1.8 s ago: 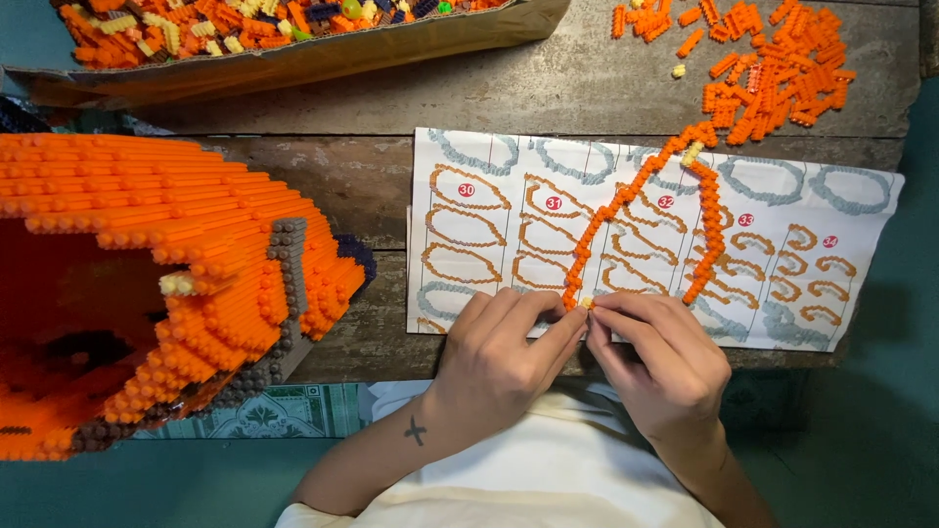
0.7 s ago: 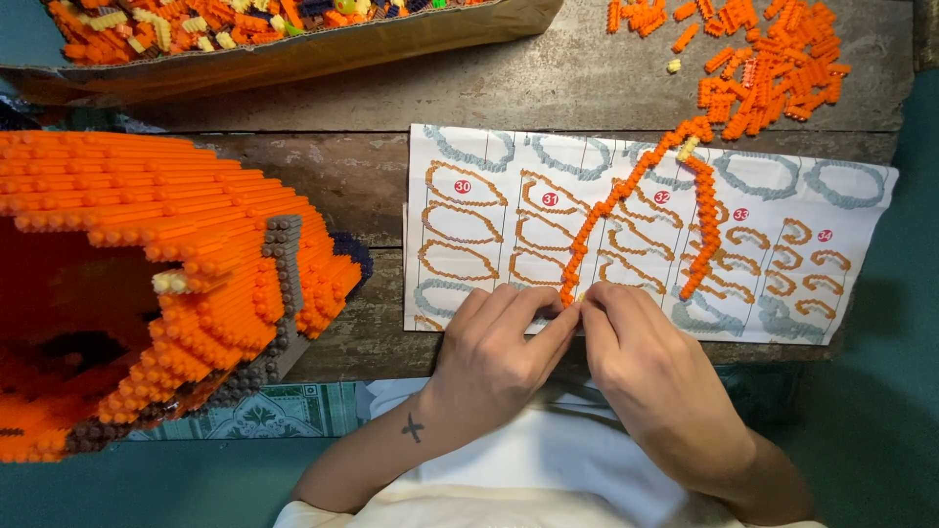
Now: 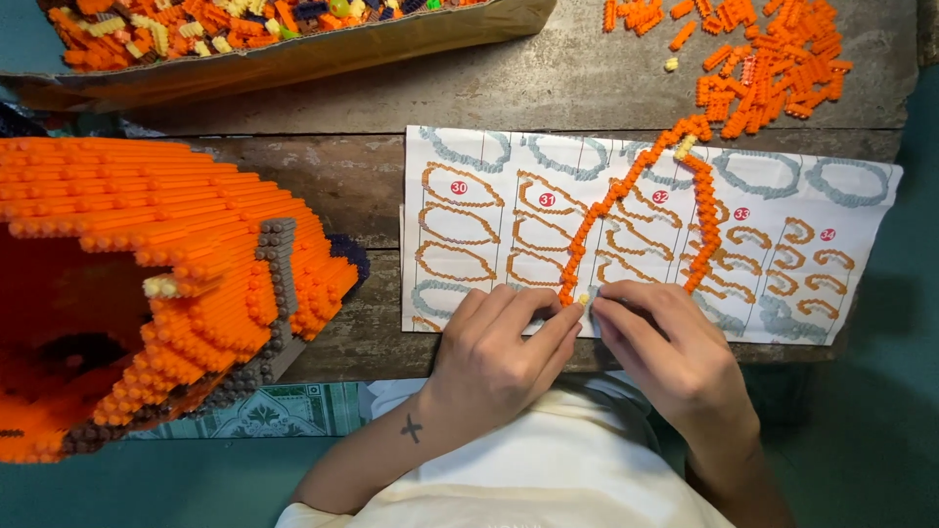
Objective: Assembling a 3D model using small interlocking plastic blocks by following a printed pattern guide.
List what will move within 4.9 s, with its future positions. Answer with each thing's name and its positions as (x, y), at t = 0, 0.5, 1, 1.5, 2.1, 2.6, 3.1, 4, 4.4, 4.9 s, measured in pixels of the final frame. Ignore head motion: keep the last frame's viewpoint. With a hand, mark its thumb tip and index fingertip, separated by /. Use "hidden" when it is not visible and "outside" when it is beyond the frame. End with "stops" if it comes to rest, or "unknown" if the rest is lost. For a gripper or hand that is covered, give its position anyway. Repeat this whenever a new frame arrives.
curved chain of orange blocks: (640, 166) (638, 167) (637, 168) (636, 168) (634, 170) (637, 168) (682, 218) (714, 168) (721, 182) (748, 248)
left hand: (577, 318)/(577, 309) (578, 321)/(578, 308) (576, 320)/(577, 309) (575, 320)/(578, 308) (572, 317)/(576, 308) (574, 322)/(573, 308) (584, 317)/(587, 244) (609, 340)/(594, 299) (608, 335)/(596, 305) (597, 328)/(602, 315)
right hand: (601, 320)/(602, 302) (592, 311)/(599, 313) (592, 305)/(598, 310) (590, 307)/(596, 309) (591, 321)/(591, 311) (590, 325)/(593, 312) (625, 318)/(632, 311) (629, 333)/(630, 328) (618, 327)/(625, 327) (620, 330)/(625, 330)

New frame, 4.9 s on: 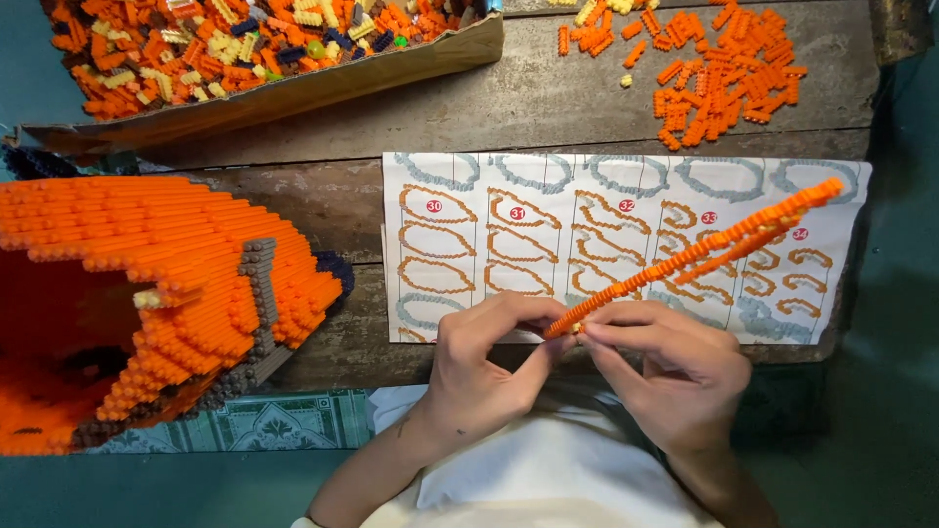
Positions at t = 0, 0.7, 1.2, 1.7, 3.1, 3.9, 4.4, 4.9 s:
curved chain of orange blocks: (697, 252) (622, 232) (602, 281) (584, 207) (582, 207) (591, 232) (626, 220) (606, 254)
small orange block: hidden (669, 141) (658, 135) hidden (527, 312) (509, 315) (538, 257) (515, 227)
left hand: (562, 333)/(563, 320) (501, 324)/(504, 268) (495, 301)/(500, 293) (525, 319)/(509, 307) (519, 324)/(523, 314) (485, 310)/(495, 299) (464, 292)/(459, 290) (507, 316)/(509, 287)
right hand: (585, 335)/(589, 335) (809, 376)/(747, 311) (669, 148)/(678, 135) (590, 312)/(585, 299) (541, 327)/(543, 319) (620, 363)/(606, 335) (609, 349)/(599, 336) (522, 347)/(522, 327)

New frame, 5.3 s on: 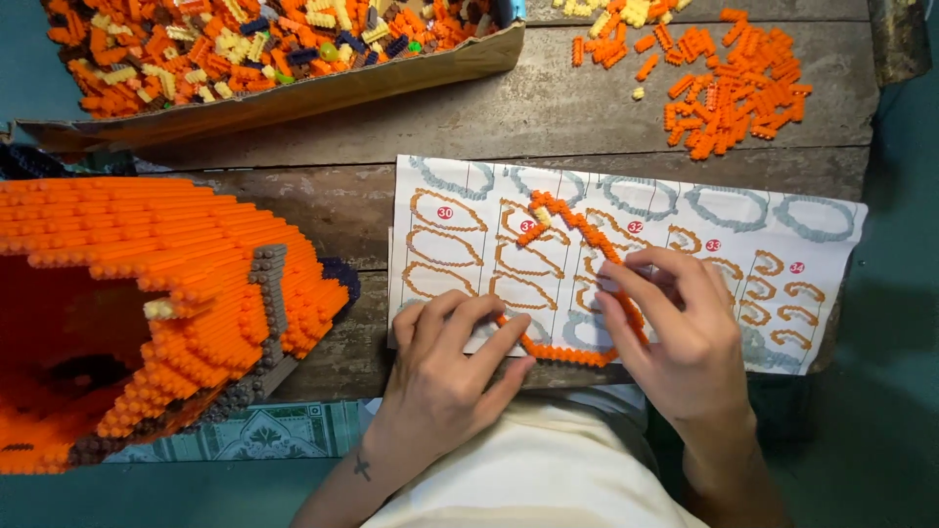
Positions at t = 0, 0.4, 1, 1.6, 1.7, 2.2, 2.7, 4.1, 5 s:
curved chain of orange blocks: (609, 257) (600, 256) (615, 263) (615, 258) (614, 259) (622, 260) (627, 243) stops
small orange block: (528, 236) (532, 245) (533, 236) (534, 237) (533, 237) (530, 246) (527, 277) (528, 269) (528, 269)
small orange block: hidden hidden (689, 135) (653, 244) (655, 245) hidden hidden (592, 294) (593, 294)
left hand: (529, 356)/(523, 323) (505, 342)/(513, 316) (510, 339)/(494, 324) (515, 336)/(510, 326) (514, 336)/(511, 327) (537, 350)/(526, 333) (570, 345)/(574, 349) (484, 305)/(493, 281) (482, 306)/(493, 282)
right hand: (607, 293)/(610, 268) (604, 305)/(608, 280) (680, 137)/(693, 125) (659, 253)/(663, 249) (662, 252)/(663, 247) (667, 259)/(674, 257) (699, 259)/(696, 249) (597, 314)/(597, 305) (593, 311)/(596, 304)

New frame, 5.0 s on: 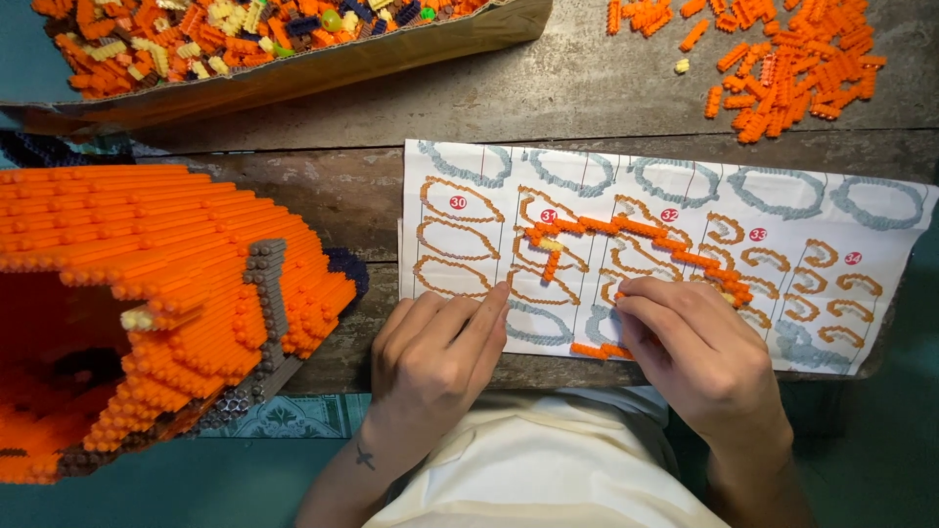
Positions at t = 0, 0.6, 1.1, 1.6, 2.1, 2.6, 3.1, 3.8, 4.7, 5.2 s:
small orange block: (621, 296) (620, 296) (617, 295) (617, 296) (596, 292) (574, 287) (552, 282) (549, 281) hidden hidden
left hand: (498, 306)/(511, 282) (498, 304)/(509, 286) (498, 310)/(505, 288) (498, 311)/(503, 293) (498, 312)/(506, 293) (530, 273)/(549, 252) (526, 271)/(547, 259) (527, 272)/(544, 263) (533, 292)/(546, 265) (548, 294)/(546, 271)
right hand: (619, 314)/(623, 307) (621, 313)/(623, 304) (625, 309)/(623, 307) (624, 322)/(621, 306) (629, 320)/(617, 305) (608, 304)/(614, 302) (556, 297)/(560, 292) (555, 298)/(554, 289) (705, 158)/(715, 141) (732, 31)/(736, 19)

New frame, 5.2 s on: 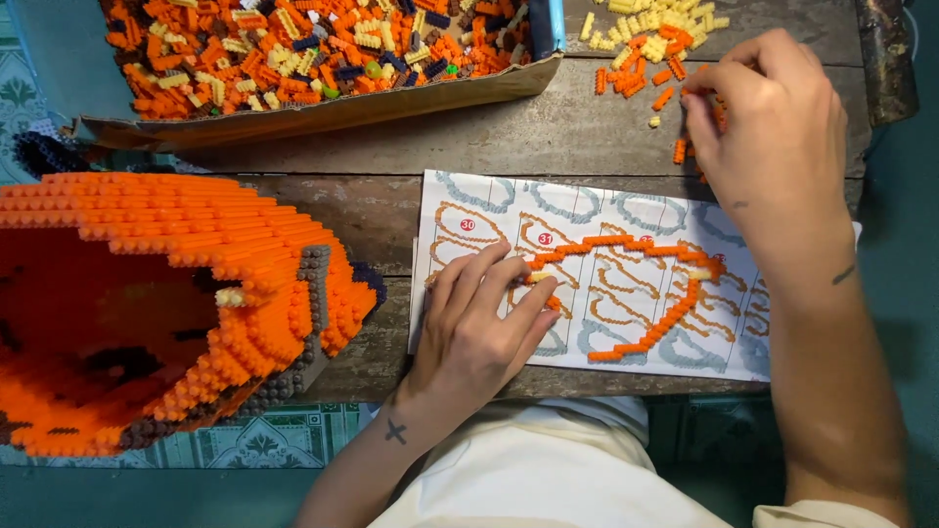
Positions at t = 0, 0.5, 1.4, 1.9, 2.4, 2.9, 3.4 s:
small orange block: (685, 94) (588, 311) (560, 306) hidden hidden hidden hidden
left hand: (550, 303)/(550, 281) (530, 308)/(548, 285) (546, 302)/(550, 299) (549, 310)/(551, 297) stops
right hand: (695, 94)/(698, 85) (597, 325)/(592, 303) (571, 326)/(569, 318) (566, 338)/(568, 317) (676, 67)/(659, 57) (654, 121)/(654, 119) (598, 333)/(580, 313)

